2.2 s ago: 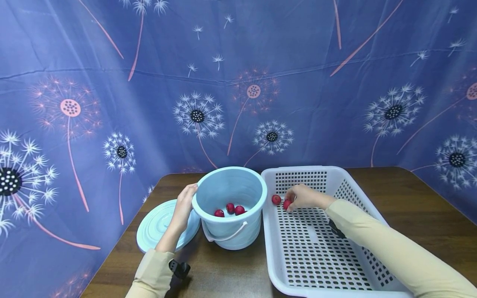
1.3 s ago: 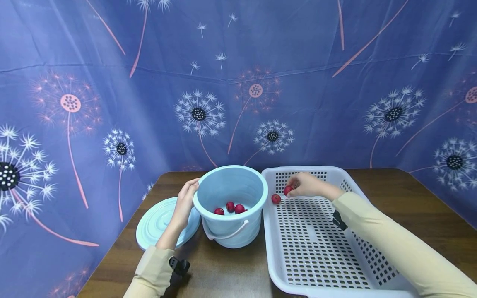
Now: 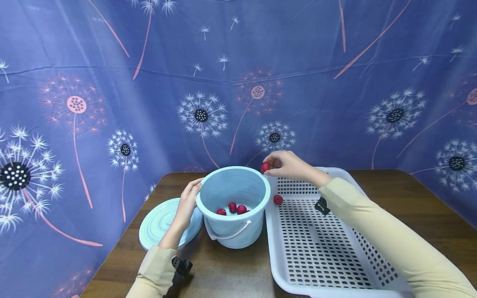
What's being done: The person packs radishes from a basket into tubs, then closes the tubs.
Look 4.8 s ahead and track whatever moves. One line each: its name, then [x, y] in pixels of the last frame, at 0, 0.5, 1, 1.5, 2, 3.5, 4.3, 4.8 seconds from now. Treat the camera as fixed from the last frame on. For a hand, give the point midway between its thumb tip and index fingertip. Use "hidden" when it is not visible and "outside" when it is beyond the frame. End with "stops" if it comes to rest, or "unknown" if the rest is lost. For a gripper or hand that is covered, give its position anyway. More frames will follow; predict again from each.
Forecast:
red radish: [265, 167] [251, 167] [241, 171] [233, 175] [227, 180] hidden hidden hidden
right hand: [269, 169] [255, 168] [244, 172] [236, 177] [230, 182] [225, 182] [247, 171] [266, 168]

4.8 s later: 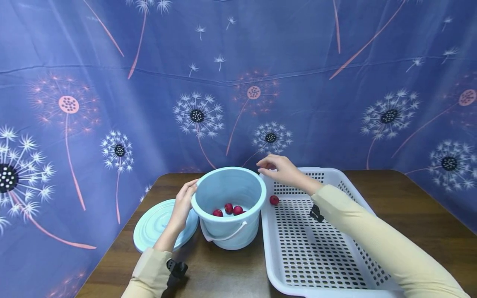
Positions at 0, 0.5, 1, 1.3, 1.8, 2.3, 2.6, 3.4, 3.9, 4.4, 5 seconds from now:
red radish: [274, 200] [274, 200] [274, 200] [274, 200] [274, 200] [275, 204] [276, 204] [276, 206] [279, 202] [279, 191] [275, 179]
right hand: [262, 170] [274, 179] [275, 186] [275, 192] [278, 199] [281, 204] [280, 206] [281, 209] [283, 206] [284, 195] [278, 181]

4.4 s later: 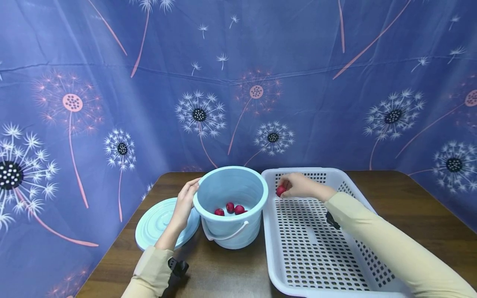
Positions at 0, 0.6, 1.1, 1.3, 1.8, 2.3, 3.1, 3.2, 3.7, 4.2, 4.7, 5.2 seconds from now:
red radish: [281, 191] [276, 178] [267, 169] [261, 167] [246, 170] [235, 173] [221, 181] [221, 182] [221, 185] [235, 202] stops
right hand: [285, 195] [279, 181] [271, 170] [264, 168] [249, 171] [238, 174] [223, 183] [223, 184] [222, 188] [222, 186] [222, 185] [225, 180]

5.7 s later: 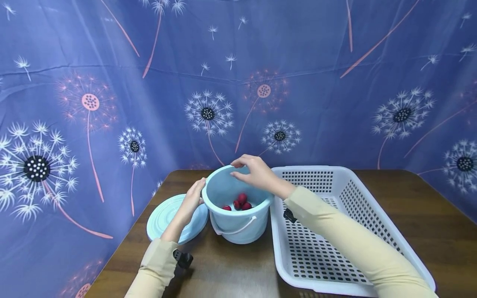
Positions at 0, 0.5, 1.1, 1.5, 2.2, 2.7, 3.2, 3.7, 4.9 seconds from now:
light blue round lid: [177, 219] [177, 219] [177, 219] [177, 219] [177, 219] [177, 219] [171, 226] [169, 227] [156, 209]
left hand: [209, 179] [172, 196] [164, 206] [164, 212] [151, 214] [148, 214] [149, 217] [148, 218] [140, 207]
right hand: [235, 170] [222, 173] [198, 190] [188, 199] [180, 219] [192, 225] [198, 226] [196, 226] [177, 203]

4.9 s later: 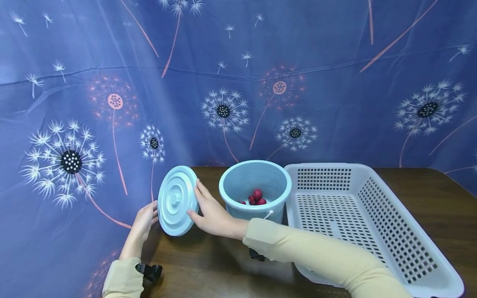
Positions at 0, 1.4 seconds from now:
light blue round lid: [177, 201] [233, 173]
left hand: [158, 203] [195, 182]
right hand: [193, 199] [260, 159]

